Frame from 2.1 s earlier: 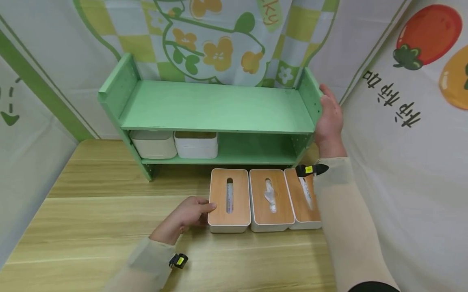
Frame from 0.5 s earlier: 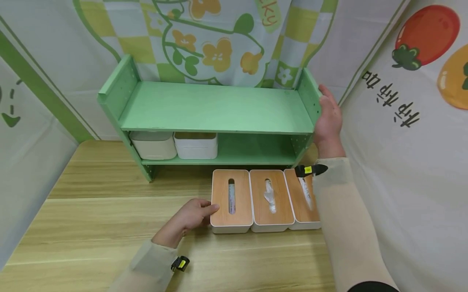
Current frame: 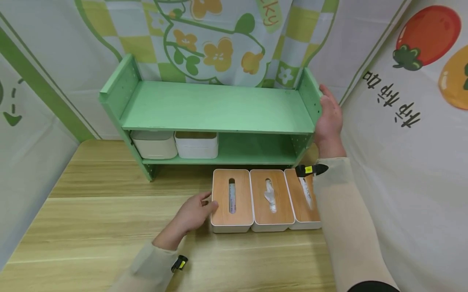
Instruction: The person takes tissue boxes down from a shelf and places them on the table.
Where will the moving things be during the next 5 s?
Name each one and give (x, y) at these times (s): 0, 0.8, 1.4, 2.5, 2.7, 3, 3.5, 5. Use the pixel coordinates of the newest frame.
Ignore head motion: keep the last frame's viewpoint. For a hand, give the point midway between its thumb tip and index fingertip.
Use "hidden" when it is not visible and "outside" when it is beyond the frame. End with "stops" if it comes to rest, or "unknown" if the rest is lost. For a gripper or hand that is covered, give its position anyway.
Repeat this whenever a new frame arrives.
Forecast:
left hand: (209, 194) (196, 155) (205, 146) (210, 141) (210, 143) (209, 146) (211, 147) (214, 150)

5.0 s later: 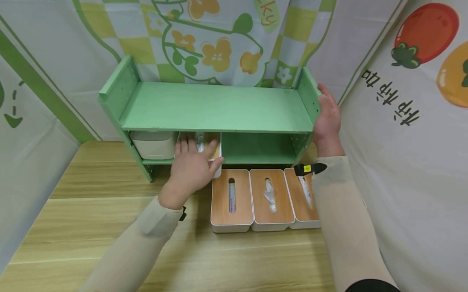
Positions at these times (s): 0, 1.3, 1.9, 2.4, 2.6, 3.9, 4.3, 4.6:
tissue box with pale bamboo lid: (199, 151) (198, 153) (197, 154) (197, 156) (197, 157) (196, 161) (193, 166) (191, 169)
left hand: (214, 149) (176, 157) (173, 157) (174, 158) (174, 158) (174, 164) (171, 170) (168, 172)

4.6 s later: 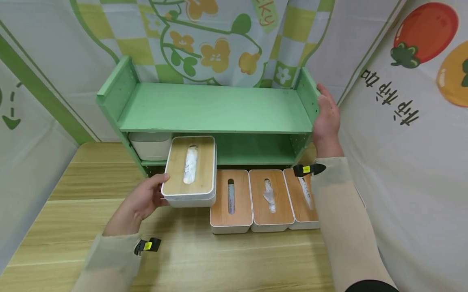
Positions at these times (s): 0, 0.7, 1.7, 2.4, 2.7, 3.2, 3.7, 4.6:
tissue box with pale bamboo lid: (190, 170) (183, 179) (175, 190) (175, 196) (175, 199) stops
left hand: (167, 174) (160, 184) (154, 197) (154, 203) (155, 205) (156, 208) (156, 207) (152, 204)

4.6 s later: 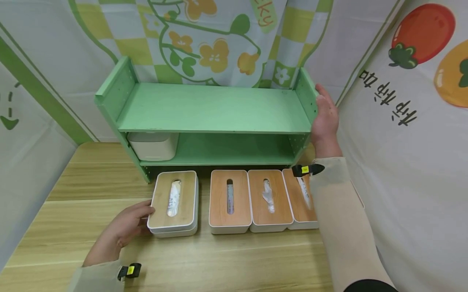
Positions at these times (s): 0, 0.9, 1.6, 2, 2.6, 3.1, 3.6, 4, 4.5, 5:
tissue box with pale bamboo lid: (174, 203) (179, 202) (186, 201) stops
left hand: (151, 204) (153, 199) (161, 197) (164, 199) stops

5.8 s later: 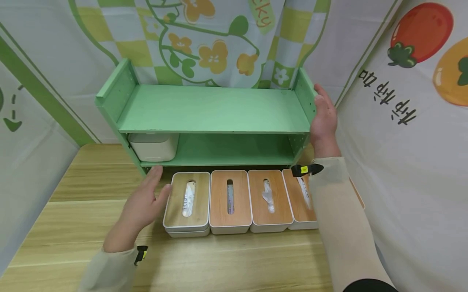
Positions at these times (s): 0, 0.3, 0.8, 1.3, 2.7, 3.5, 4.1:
all-white tissue box: (154, 147) (154, 147) (154, 147) (155, 145) (162, 150) (165, 152) (167, 153)
left hand: (162, 175) (159, 161) (165, 148) (168, 145) (174, 149) (177, 150) (179, 153)

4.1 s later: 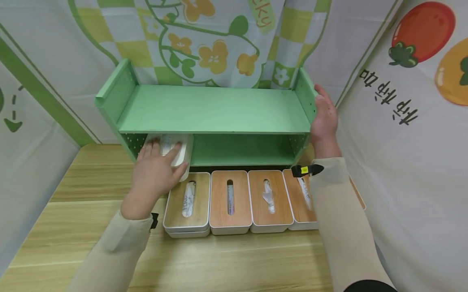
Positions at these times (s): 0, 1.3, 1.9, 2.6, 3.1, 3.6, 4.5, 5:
left hand: (179, 153) (152, 146) (140, 153) (143, 157) (144, 156) (144, 157) (146, 154) (146, 153)

